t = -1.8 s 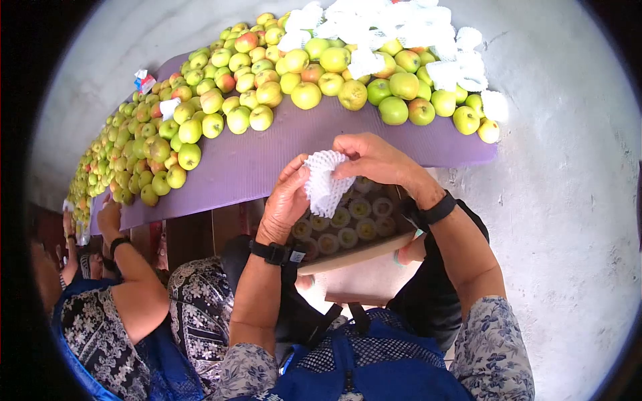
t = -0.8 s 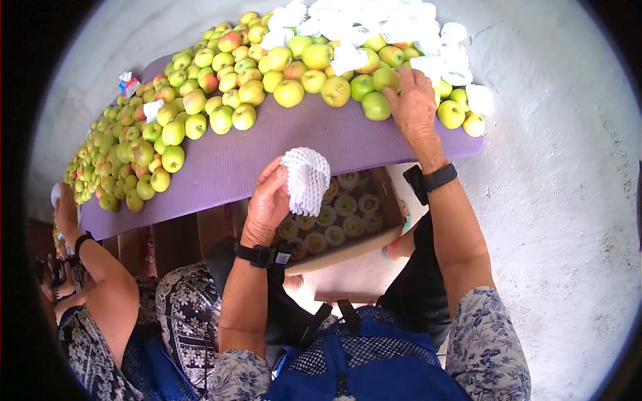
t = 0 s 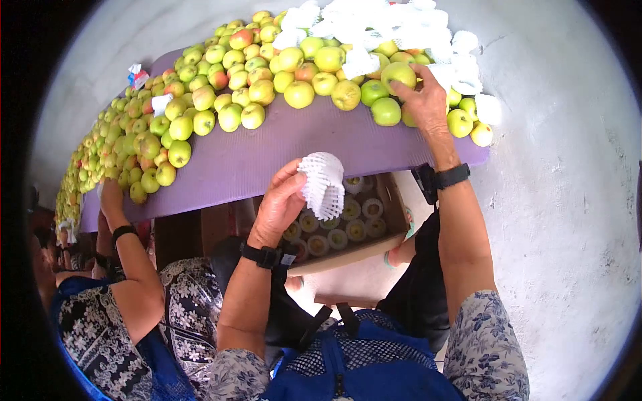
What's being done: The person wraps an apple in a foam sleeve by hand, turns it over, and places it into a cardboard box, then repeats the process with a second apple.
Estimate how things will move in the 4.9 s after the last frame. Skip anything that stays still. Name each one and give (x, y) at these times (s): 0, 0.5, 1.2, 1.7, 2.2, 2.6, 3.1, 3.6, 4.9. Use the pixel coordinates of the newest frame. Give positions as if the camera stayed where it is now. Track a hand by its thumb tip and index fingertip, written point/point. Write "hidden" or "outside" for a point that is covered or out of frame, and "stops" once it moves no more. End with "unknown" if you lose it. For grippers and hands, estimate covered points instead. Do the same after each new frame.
yellow-green apple: (398, 77) (305, 148) (302, 160) (288, 154) (284, 161) (286, 161) (284, 160) (292, 161) (285, 163)
white foam net sleeve: (322, 184) (317, 180) (300, 168) (283, 161) (292, 163) (295, 161) (296, 160) (301, 161) (291, 156)
left hand: (301, 177)/(316, 161) (304, 171)/(309, 159) (281, 156)/(292, 144) (266, 151)/(289, 141) (274, 154)/(277, 138) (263, 152)/(285, 140) (265, 152)/(293, 144) (273, 151)/(297, 142) (263, 150)/(296, 155)
right hand: (395, 84)/(411, 70) (315, 152)/(312, 137) (315, 156)/(308, 140) (306, 160)/(304, 134) (303, 169)/(306, 156) (315, 159)/(322, 153) (319, 150)/(318, 142) (320, 152)/(319, 153) (312, 147)/(304, 141)

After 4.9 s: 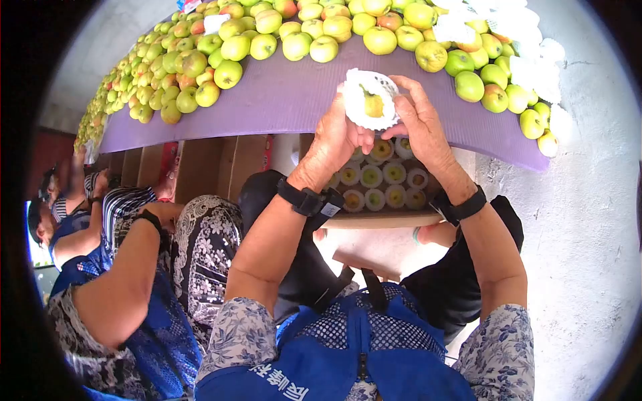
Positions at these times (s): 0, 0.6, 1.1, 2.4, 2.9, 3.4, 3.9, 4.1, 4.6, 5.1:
yellow-green apple: (371, 103) (382, 106) (376, 109) (385, 113) (388, 114) (384, 112) (381, 110) (382, 107) (389, 110) (393, 97)
white foam net sleeve: (370, 99) (385, 105) (376, 108) (387, 119) (386, 116) (384, 110) (381, 111) (382, 110) (390, 110) (406, 98)
left hand: (339, 83)/(374, 100) (347, 88)/(374, 99) (348, 86)/(376, 99) (378, 115)/(377, 86) (359, 96)/(370, 86) (353, 96)/(365, 87) (351, 94)/(365, 89) (351, 96)/(366, 89) (357, 97)/(370, 91) (384, 114)/(387, 82)
right hand: (400, 96)/(389, 87) (404, 95)/(391, 98) (395, 94)/(389, 96) (403, 95)/(397, 91) (409, 93)/(398, 93) (407, 86)/(395, 90) (403, 85)/(393, 88) (403, 83)/(396, 84) (410, 82)/(402, 84) (427, 75)/(419, 73)

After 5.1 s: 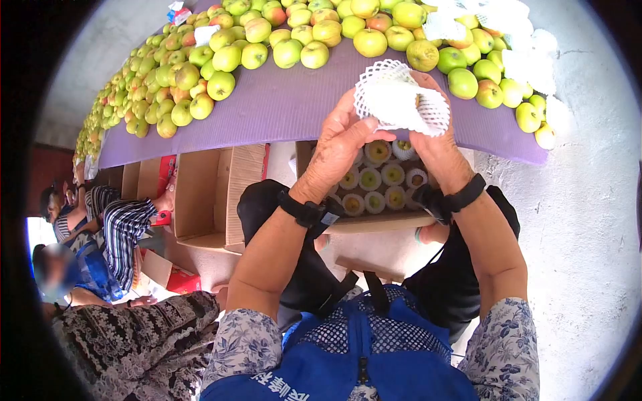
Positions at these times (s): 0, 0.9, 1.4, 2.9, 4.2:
yellow-green apple: (384, 99) (369, 100) (355, 94) (379, 104) (371, 112)
white foam net sleeve: (398, 99) (377, 101) (362, 95) (401, 88) (379, 98)
left hand: (376, 117)/(378, 84) (383, 127)/(358, 80) (375, 117)/(346, 79) (333, 90)/(357, 83) (378, 135)/(357, 89)
right hand: (417, 75)/(409, 73) (397, 83)/(386, 84) (385, 105)/(380, 85) (379, 121)/(379, 69) (400, 98)/(416, 55)

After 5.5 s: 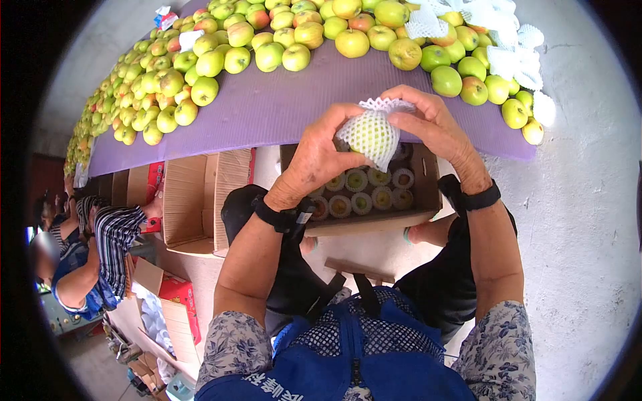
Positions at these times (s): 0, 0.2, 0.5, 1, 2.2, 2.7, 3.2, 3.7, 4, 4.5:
yellow-green apple: (366, 135) (357, 119) (348, 110) (347, 106) (335, 102) (340, 100) (349, 101) (326, 115) (333, 122) (347, 122)
white foam net sleeve: (371, 131) (363, 119) (352, 110) (351, 106) (335, 100) (340, 99) (346, 102) (327, 114) (335, 120) (347, 121)
left hand: (366, 164)/(364, 116) (364, 147)/(350, 104) (355, 134)/(333, 101) (352, 127)/(330, 96) (335, 117)/(320, 80) (347, 120)/(323, 76) (309, 107)/(338, 83) (294, 88)/(326, 96) (305, 94)/(330, 95) (349, 119)/(343, 91)
right hand: (392, 121)/(380, 106) (388, 115)/(379, 95) (378, 113)/(376, 93) (383, 107)/(388, 95) (373, 105)/(370, 103) (380, 104)/(351, 89) (365, 119)/(362, 84) (344, 127)/(346, 95) (338, 127)/(338, 96) (353, 118)/(350, 93)

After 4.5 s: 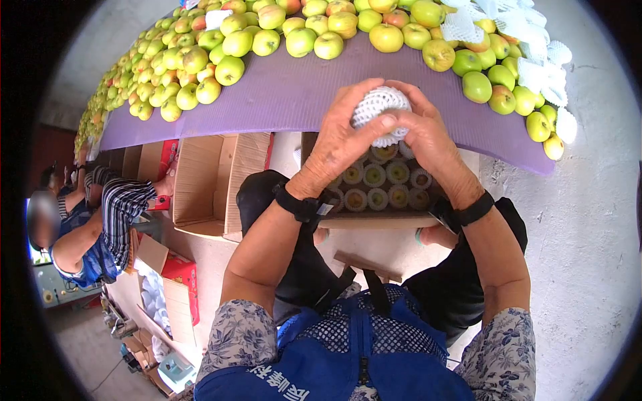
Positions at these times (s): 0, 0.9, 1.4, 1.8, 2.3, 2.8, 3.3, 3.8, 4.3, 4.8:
yellow-green apple: (381, 115) (383, 128) (380, 130) (380, 129) (377, 120) (377, 122) (359, 99) (373, 116) (379, 118) (380, 106)
white foam net sleeve: (381, 114) (383, 125) (381, 127) (381, 127) (378, 117) (377, 119) (359, 101) (373, 117) (378, 118) (378, 107)
left hand: (385, 113)/(380, 84) (378, 112)/(371, 101) (369, 109)/(366, 101) (369, 106)/(369, 105) (360, 102)/(368, 96) (373, 111)/(371, 91) (339, 85)/(352, 76) (364, 104)/(366, 85) (376, 111)/(372, 90) (356, 94)/(369, 88)
right hand: (389, 112)/(385, 87) (388, 132)/(385, 82) (389, 138)/(379, 86) (395, 142)/(384, 82) (387, 136)/(382, 78) (387, 139)/(381, 81) (393, 111)/(392, 82) (396, 104)/(389, 88) (393, 111)/(394, 96) (365, 130)/(390, 74)

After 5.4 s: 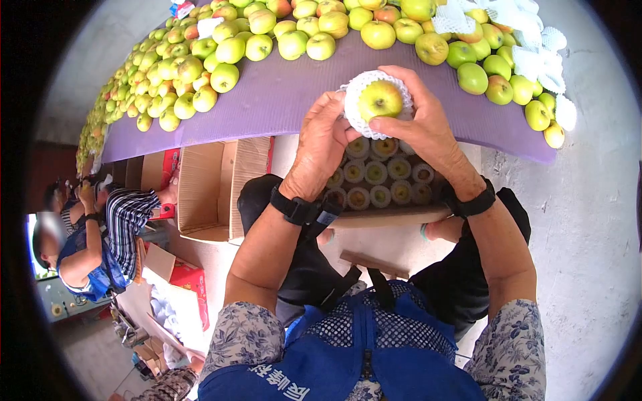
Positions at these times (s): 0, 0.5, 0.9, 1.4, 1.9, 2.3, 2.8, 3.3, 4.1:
yellow-green apple: (379, 102) (386, 100) (380, 115) (355, 105) (359, 103) (373, 118) (389, 123) (371, 180) (423, 149)
white foam net sleeve: (376, 104) (383, 103) (381, 116) (356, 106) (359, 104) (374, 120) (387, 124) (367, 181) (423, 150)
left hand: (338, 95)/(351, 96) (347, 97)/(358, 99) (315, 83)/(365, 79) (300, 85)/(350, 77) (307, 87)/(352, 79) (327, 83)/(371, 88) (349, 79)/(394, 86) (293, 76)/(321, 78) (317, 82)/(333, 80)
right hand: (372, 121)/(384, 72) (385, 119)/(388, 73) (383, 137)/(386, 76) (369, 155)/(385, 78) (358, 139)/(386, 72) (390, 129)/(388, 93) (395, 132)/(389, 98) (374, 188)/(358, 151) (423, 147)/(423, 149)

